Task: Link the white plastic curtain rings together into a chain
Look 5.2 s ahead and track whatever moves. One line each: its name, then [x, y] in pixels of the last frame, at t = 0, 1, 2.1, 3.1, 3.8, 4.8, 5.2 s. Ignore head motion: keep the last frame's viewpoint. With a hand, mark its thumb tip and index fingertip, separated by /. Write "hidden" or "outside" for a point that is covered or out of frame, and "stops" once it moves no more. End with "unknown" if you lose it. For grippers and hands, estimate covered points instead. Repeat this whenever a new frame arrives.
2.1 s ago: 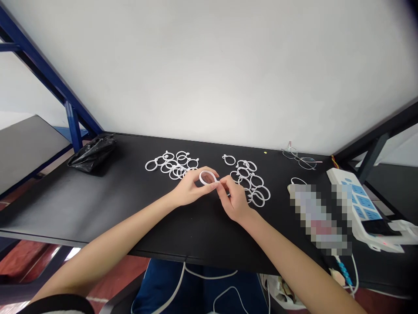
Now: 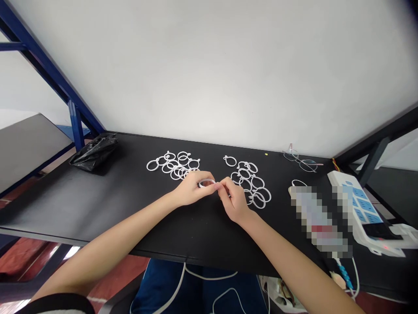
white plastic curtain ring: [206, 183] [195, 169] [193, 173] hidden hidden hidden hidden
white plastic curtain ring: [231, 161] [231, 161] [226, 169] [215, 173] [218, 178] [210, 176] [209, 176]
left hand: [220, 184]/[213, 189] [207, 176]/[208, 179] [211, 191]/[218, 195] [212, 177]/[215, 173] [214, 183]/[219, 181] [217, 180]/[219, 170] [215, 177]/[218, 173]
right hand: [218, 185]/[220, 193] [219, 181]/[216, 179] [226, 175]/[223, 175] [219, 179]/[218, 181] [220, 180]/[217, 182] [223, 177]/[219, 182] [221, 181]/[221, 191]

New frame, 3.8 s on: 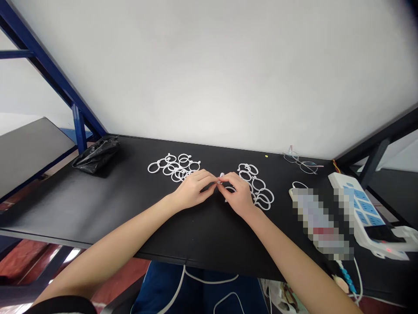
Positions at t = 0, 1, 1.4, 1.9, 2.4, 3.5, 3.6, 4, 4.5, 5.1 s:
white plastic curtain ring: [218, 180] [211, 177] [210, 178] [211, 179] [211, 180] [211, 180] [211, 181] [210, 179] [206, 181] [205, 182]
left hand: [214, 185]/[220, 183] [217, 182]/[219, 172] [215, 179]/[218, 175] [216, 179]/[219, 178] [216, 180]/[218, 179] [216, 180]/[218, 181] [216, 180]/[218, 181] [216, 182]/[216, 176] [214, 188]/[211, 178] [211, 185]/[211, 176]
right hand: [220, 181]/[217, 184] [223, 179]/[220, 184] [221, 183]/[221, 193] [222, 183]/[221, 192] [222, 183]/[222, 193] [222, 184]/[221, 194] [222, 184]/[221, 194] [226, 179]/[224, 189] [230, 185]/[222, 182] [228, 187]/[221, 188]

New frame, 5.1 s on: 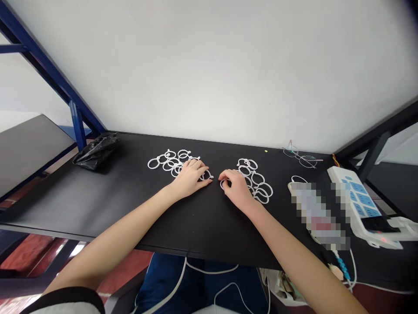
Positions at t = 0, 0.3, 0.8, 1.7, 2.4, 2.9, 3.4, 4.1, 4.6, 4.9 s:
white plastic curtain ring: [226, 184] [225, 184] [223, 183] [221, 179] [220, 180] [217, 176] [208, 173] [205, 174] stops
left hand: [211, 180]/[211, 171] [212, 182]/[211, 169] [214, 185]/[214, 175] [214, 184]/[217, 173] [223, 189]/[225, 171] [220, 184]/[224, 168] [214, 175]/[215, 172] [214, 174]/[211, 179] stops
right hand: [228, 181]/[220, 183] [226, 181]/[219, 183] [223, 179]/[219, 180] [225, 174]/[223, 167] [215, 179]/[220, 176] [225, 178]/[223, 174] [219, 178]/[218, 180] [217, 179]/[214, 181] stops

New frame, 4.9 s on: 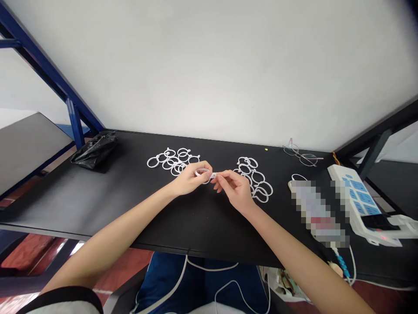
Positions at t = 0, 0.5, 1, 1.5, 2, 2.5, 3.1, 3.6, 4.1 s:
white plastic curtain ring: [243, 161] [243, 161] [243, 161] [242, 160] [236, 162] [232, 166] [228, 169] [225, 173] [227, 175]
white plastic curtain ring: [252, 163] [252, 163] [252, 163] [252, 162] [245, 161] [236, 159] [233, 161] [230, 163] [223, 166]
left hand: [212, 173]/[209, 178] [212, 173]/[209, 178] [215, 174]/[211, 175] [215, 183]/[214, 175] [213, 181]/[213, 177] [214, 181]/[213, 177] [215, 180]/[220, 171] [219, 188]/[220, 184] [221, 192]/[227, 176]
right hand: [218, 178]/[213, 179] [218, 177]/[214, 180] [226, 172]/[221, 166] [225, 174]/[232, 165] [226, 173]/[227, 170] [235, 165]/[231, 167] [236, 164]/[236, 165] [235, 161]/[238, 162] [230, 165]/[233, 165]

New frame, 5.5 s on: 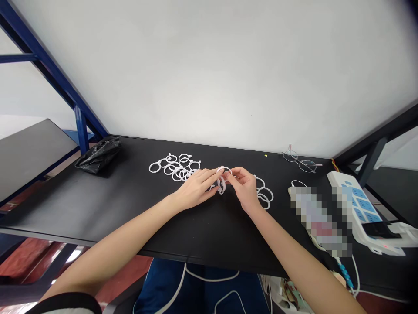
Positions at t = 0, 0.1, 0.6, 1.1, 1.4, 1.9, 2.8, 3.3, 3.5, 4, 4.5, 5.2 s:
white plastic curtain ring: [221, 184] [221, 184] [219, 181] [220, 173] [218, 174] [215, 173] [208, 182] [206, 183] [206, 182] [205, 178] [206, 175] [202, 169]
left hand: [217, 187]/[228, 170] [218, 187]/[227, 169] [219, 189]/[225, 165] [216, 184]/[224, 166] [213, 182]/[220, 177] [215, 181]/[215, 183] [215, 178]/[212, 184] [214, 180]/[209, 186] [214, 180]/[209, 186] [212, 178]/[209, 180] [209, 181]/[207, 178] [203, 176]/[206, 172]
right hand: [225, 172]/[228, 175] [224, 172]/[228, 175] [225, 172]/[226, 175] [238, 163]/[229, 171] [233, 167]/[232, 169] [228, 174]/[225, 171] [218, 180]/[215, 179] [217, 181]/[213, 180] [217, 181]/[213, 181] [226, 175]/[223, 175] [224, 184]/[217, 180] [226, 183]/[216, 181]

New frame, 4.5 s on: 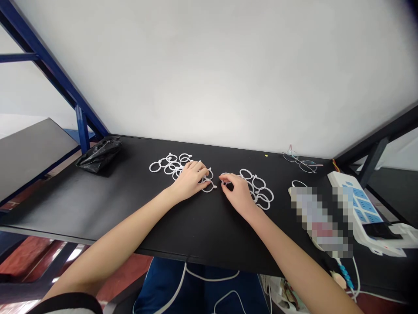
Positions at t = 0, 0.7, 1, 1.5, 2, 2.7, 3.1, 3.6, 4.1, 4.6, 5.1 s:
white plastic curtain ring: [226, 178] [223, 177] [223, 175] [216, 190] [215, 192] [217, 190] [214, 186] [214, 183] [214, 181] [211, 183] [211, 183]
left hand: [209, 181]/[208, 177] [204, 175]/[207, 172] [209, 177]/[212, 171] [215, 185]/[217, 185] [213, 186]/[215, 189] [211, 187]/[215, 189] [214, 181]/[206, 188] [211, 180]/[207, 188] [218, 188]/[222, 176] [219, 188]/[215, 181] [219, 184]/[217, 186]
right hand: [224, 184]/[217, 180] [226, 183]/[217, 181] [227, 180]/[219, 179] [219, 180]/[219, 178] [220, 187]/[215, 186] [222, 185]/[218, 183] [222, 177]/[220, 179] [218, 180]/[215, 179] [219, 175]/[219, 177] [221, 180]/[224, 192] [223, 182]/[225, 194]

